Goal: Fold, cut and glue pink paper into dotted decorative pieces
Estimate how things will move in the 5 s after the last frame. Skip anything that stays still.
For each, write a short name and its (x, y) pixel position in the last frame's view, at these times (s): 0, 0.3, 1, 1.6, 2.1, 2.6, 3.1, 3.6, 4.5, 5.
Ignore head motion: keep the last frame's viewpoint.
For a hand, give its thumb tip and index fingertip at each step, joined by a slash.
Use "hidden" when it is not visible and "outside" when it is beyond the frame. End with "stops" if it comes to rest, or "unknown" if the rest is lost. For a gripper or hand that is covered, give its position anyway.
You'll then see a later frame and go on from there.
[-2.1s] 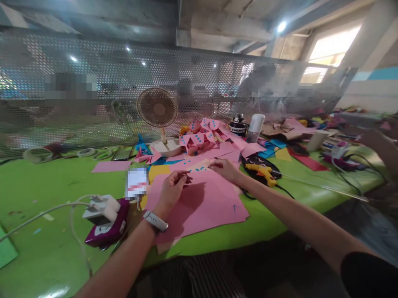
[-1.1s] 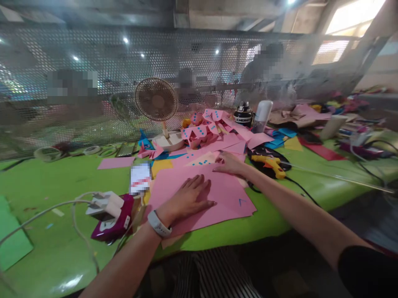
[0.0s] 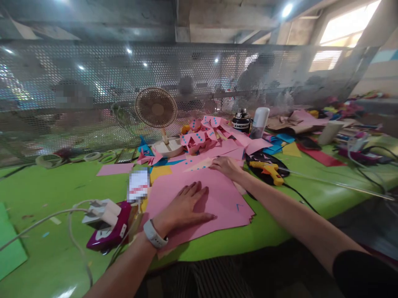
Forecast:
pink paper sheet: (199, 199) (199, 199) (199, 199) (196, 205) (196, 205) (188, 207) (180, 205) (182, 204) (178, 212) (176, 214)
right hand: (210, 167)/(213, 169) (209, 163)/(212, 162) (230, 185)/(230, 176) (238, 242)/(218, 207) (240, 219)/(232, 215) unknown

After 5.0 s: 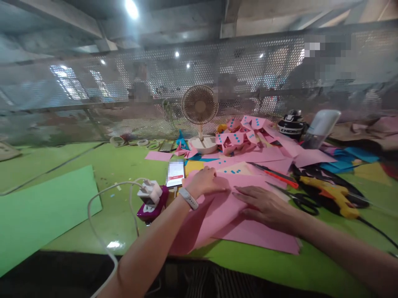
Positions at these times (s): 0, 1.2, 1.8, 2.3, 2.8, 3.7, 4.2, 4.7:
pink paper sheet: (208, 207) (214, 202) (215, 202) (216, 202) (217, 205) (220, 214) stops
left hand: (229, 190)/(216, 179) (225, 169)/(225, 157) (228, 171)/(227, 164) (226, 174)/(228, 160) (225, 176)/(227, 161) (221, 188)/(224, 172) (219, 183)/(224, 171) (222, 188)/(224, 181)
right hand: (244, 214)/(233, 194) (265, 170)/(263, 170) (263, 171)/(260, 170) (266, 167)/(263, 171) (265, 169)/(262, 171) (265, 172)/(264, 173) (266, 170)/(267, 173) (267, 169)/(267, 171)

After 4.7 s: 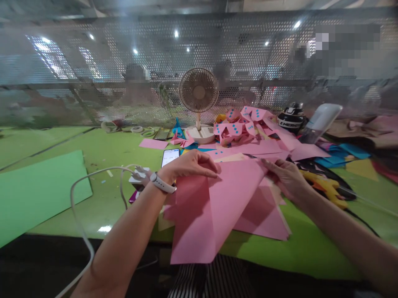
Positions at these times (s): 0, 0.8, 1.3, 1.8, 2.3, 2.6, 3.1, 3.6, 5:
pink paper sheet: (215, 204) (215, 204) (212, 199) (212, 200) (212, 205) (207, 204) (205, 202) (207, 202) (211, 202)
left hand: (217, 177)/(219, 171) (217, 177)/(221, 163) (216, 173)/(217, 166) (216, 175)/(217, 165) (213, 179)/(216, 169) (210, 186)/(210, 183) (211, 183)/(220, 173) (231, 186)/(247, 188) (247, 198)/(247, 186)
right hand: (264, 161)/(264, 162) (264, 160)/(264, 163) (271, 154)/(270, 160) (269, 156)/(268, 162) (265, 160)/(265, 164) (254, 174)/(262, 179) (255, 178)/(261, 180) (256, 178)/(261, 179) (250, 206)/(246, 178)

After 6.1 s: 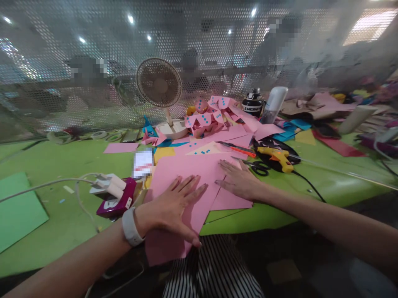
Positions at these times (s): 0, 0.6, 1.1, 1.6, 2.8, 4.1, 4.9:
pink paper sheet: (182, 200) (185, 195) (184, 196) (178, 190) (194, 170) (203, 167) (206, 198)
left hand: (196, 242)/(208, 186) (190, 251)/(211, 216) (181, 255)/(202, 225) (177, 236)/(196, 208) unknown
right hand: (218, 183)/(217, 164) (232, 171)/(217, 165) (232, 170)/(219, 164) (227, 179)/(214, 174) (261, 184)/(248, 179) (251, 169)/(235, 173) (241, 181)/(228, 179)

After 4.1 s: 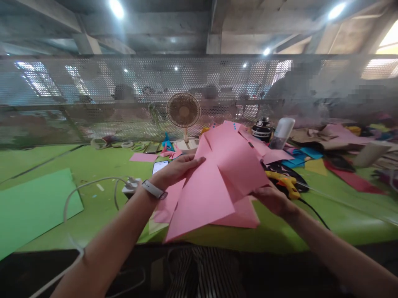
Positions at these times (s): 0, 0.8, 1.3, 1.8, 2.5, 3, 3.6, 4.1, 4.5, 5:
pink paper sheet: (215, 180) (214, 210) (210, 200) (211, 197) (211, 189) (213, 191) (208, 173) (210, 170) (209, 170) (204, 186)
left hand: (206, 163)/(209, 165) (200, 180)/(203, 175) (206, 219)/(212, 193) (202, 218)/(208, 193) (190, 200)/(198, 195) (182, 191)/(196, 182) (181, 189)/(194, 186) (180, 170)/(189, 169) (192, 168)/(194, 164) (199, 178)/(197, 179)
right hand: (255, 188)/(242, 190) (247, 200)/(235, 195) (236, 196)/(225, 188) (243, 212)/(224, 195) (235, 201)/(227, 193) (239, 186)/(232, 179) (244, 172)/(235, 165) (238, 157)/(234, 141) (240, 148)/(236, 149) (232, 160)/(232, 157)

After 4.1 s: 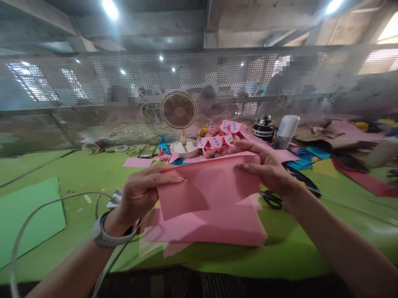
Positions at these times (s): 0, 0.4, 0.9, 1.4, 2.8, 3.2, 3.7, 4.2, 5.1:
pink paper sheet: (208, 182) (207, 181) (203, 196) (204, 211) (211, 211) (208, 213) (205, 212) (207, 219) (212, 217)
left hand: (172, 184)/(182, 183) (186, 179)/(189, 174) (197, 188)/(194, 188) (198, 197)/(197, 198) (221, 247)/(224, 208) (221, 247)/(223, 208) (217, 239)/(224, 225) (222, 233)/(217, 201) (221, 234)/(217, 201)
right hand: (242, 165)/(236, 145) (243, 154)/(239, 154) (234, 166)/(234, 161) (221, 232)/(206, 201) (220, 182)/(220, 175) (228, 186)/(222, 185) (238, 211)/(223, 209) (242, 213)/(223, 211) (243, 221)/(226, 218)

